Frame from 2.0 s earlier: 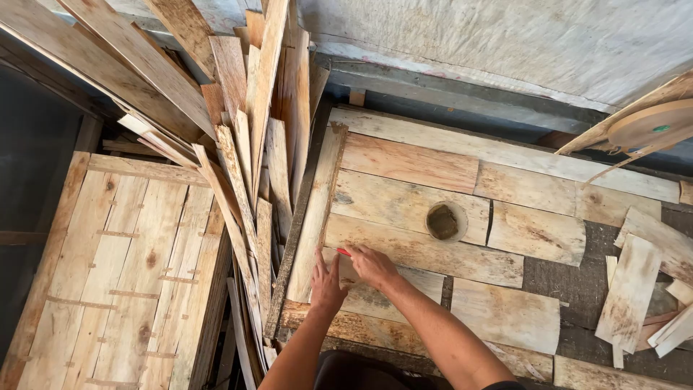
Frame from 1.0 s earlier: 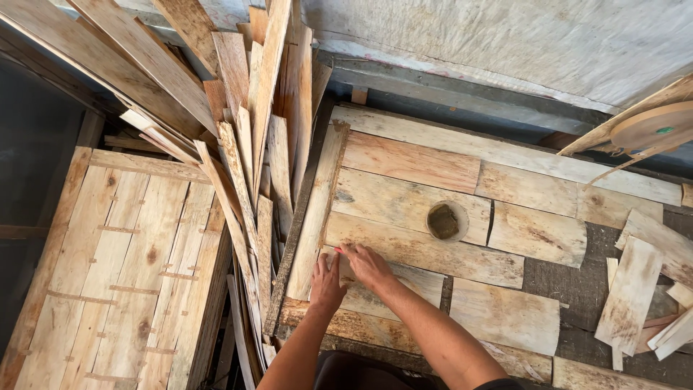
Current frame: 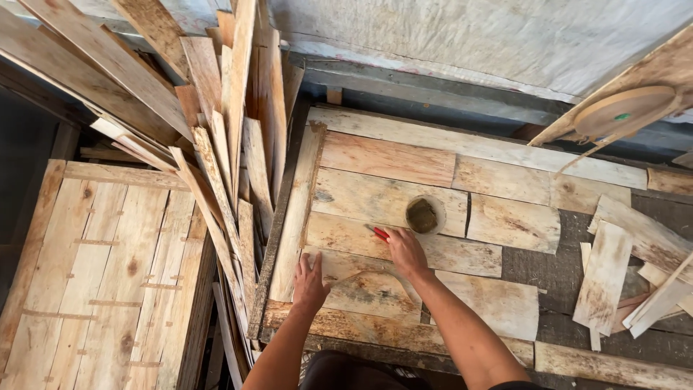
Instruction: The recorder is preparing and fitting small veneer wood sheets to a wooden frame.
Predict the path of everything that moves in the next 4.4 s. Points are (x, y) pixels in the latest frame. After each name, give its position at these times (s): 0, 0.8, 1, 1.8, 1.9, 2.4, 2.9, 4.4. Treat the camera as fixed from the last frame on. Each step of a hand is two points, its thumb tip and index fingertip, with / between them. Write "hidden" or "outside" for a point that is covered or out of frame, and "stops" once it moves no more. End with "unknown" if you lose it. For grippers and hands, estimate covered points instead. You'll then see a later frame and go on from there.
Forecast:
red utility knife: (380, 233) (394, 239) stops
brown paper tape strip: (370, 271) (370, 271) (377, 265) (392, 273) (393, 275) (394, 268) (393, 263) (382, 262)
left hand: (328, 287)/(317, 252) (331, 284)/(319, 249) (330, 284)/(319, 250) (296, 250)/(297, 247) (314, 263)/(308, 251) (331, 297)/(331, 267) (333, 294)/(331, 265) (318, 296)/(329, 261)
right hand: (388, 240)/(386, 227) (389, 270)/(391, 264) (391, 270)/(393, 266) (395, 340)/(392, 340) (394, 343)/(387, 344) (431, 289)/(438, 278) (430, 283)/(435, 275) (422, 285)/(427, 279)

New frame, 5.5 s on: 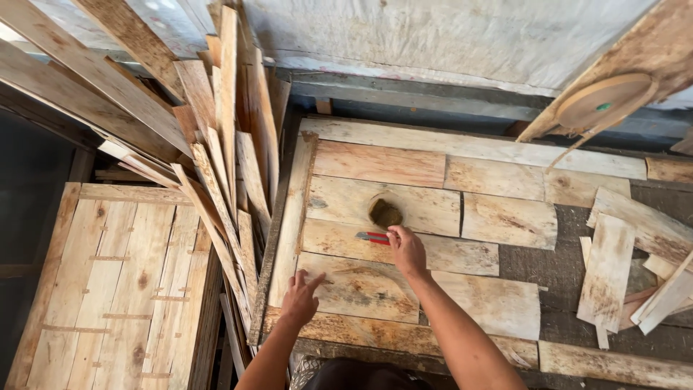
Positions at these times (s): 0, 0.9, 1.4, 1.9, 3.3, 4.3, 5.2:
small plastic cup with sponge: (386, 211) (360, 209) stops
left hand: (313, 299)/(324, 273) (313, 306)/(325, 277) (316, 308)/(324, 274) (317, 310)/(320, 281) (321, 305)/(322, 279) (324, 285)/(318, 255) (325, 285)/(320, 254)
right hand: (389, 233)/(391, 228) (349, 235)/(370, 219) (332, 248)/(328, 239) (312, 267)/(303, 251) (318, 252)/(315, 230) (358, 234)/(372, 217) (329, 237)/(324, 212)

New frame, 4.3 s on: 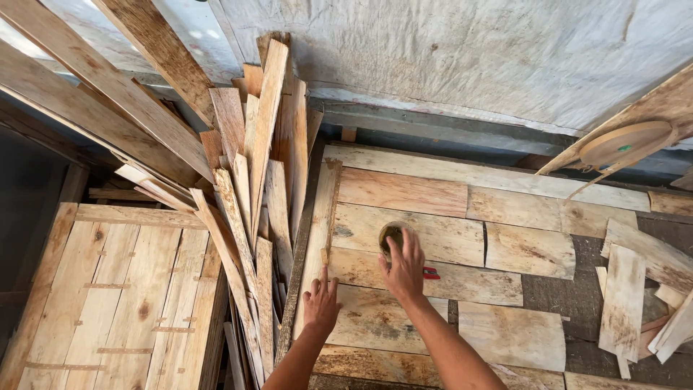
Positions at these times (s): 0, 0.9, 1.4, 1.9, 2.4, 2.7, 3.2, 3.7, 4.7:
right hand: (379, 255)/(391, 238) (345, 257)/(339, 232) (379, 258)/(396, 241) (344, 272)/(326, 258) (344, 269)/(325, 241) (348, 269)/(326, 243) (343, 257)/(337, 247) (329, 252)/(340, 250) (326, 263)/(340, 248)

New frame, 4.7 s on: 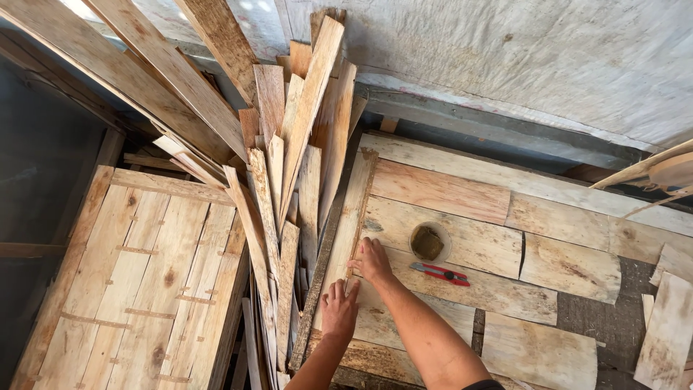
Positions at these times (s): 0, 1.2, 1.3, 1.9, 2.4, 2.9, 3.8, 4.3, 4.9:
left hand: (356, 308)/(356, 280) (356, 307)/(358, 282) (361, 311)/(355, 283) (364, 312)/(350, 277) (364, 310)/(354, 280) (355, 314)/(351, 284) (341, 321)/(357, 301) (348, 334)/(350, 312) (356, 338)/(348, 309)
right hand: (346, 264)/(363, 250) (350, 268)/(368, 255) (351, 273)/(367, 256) (349, 279)/(368, 248) (352, 270)/(370, 258) (353, 278)/(369, 252) (443, 336)/(446, 339) (426, 345)/(427, 345) (460, 343)/(465, 334)

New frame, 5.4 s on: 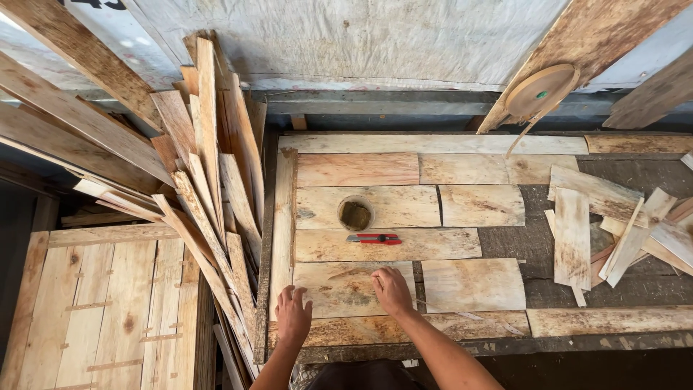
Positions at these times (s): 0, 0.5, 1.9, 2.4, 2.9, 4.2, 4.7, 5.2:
brown paper tape strip: (362, 271) (359, 273) (381, 251) (373, 286) (384, 286) (410, 262) (415, 260) (398, 266)
left hand: (311, 303)/(303, 291) (315, 303)/(308, 305) (370, 288)/(370, 292) (372, 294)/(371, 293) (380, 295)/(380, 293) (392, 274)/(398, 264) (414, 276)/(407, 254) (398, 276)/(403, 282)
right hand: (373, 278)/(375, 277) (379, 276)/(380, 267) (381, 263)/(388, 261) (375, 295)/(374, 281) (387, 290)/(384, 277) (420, 262)/(421, 254) (416, 249)/(423, 238) (401, 249)/(409, 240)

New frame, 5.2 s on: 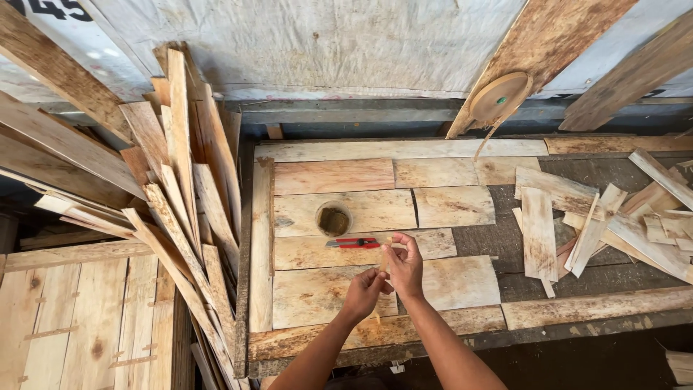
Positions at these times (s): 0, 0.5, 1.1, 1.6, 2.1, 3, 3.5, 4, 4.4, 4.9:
brown paper tape strip: (383, 263) (344, 283) (339, 264) (339, 235) (334, 226) (330, 242) (331, 248) (335, 255) stops
brown paper tape strip: (377, 312) (335, 332) (356, 312) (372, 296) stops
left hand: (384, 273)/(389, 279) (349, 275)/(354, 280) (336, 274)/(338, 283) (334, 247)/(336, 260) (332, 238)/(335, 250) (329, 261)/(331, 272) (328, 269)/(331, 281) (327, 276)/(331, 287) (328, 279)/(332, 290) (329, 281)/(331, 293)
right hand: (385, 247)/(392, 237) (349, 267)/(350, 272) (343, 260)/(355, 239) (342, 230)/(350, 217) (332, 229)/(351, 211) (329, 226)/(348, 216) (335, 220)/(351, 215) (355, 207)/(356, 209) (357, 250)/(360, 247) (348, 242)/(352, 240)

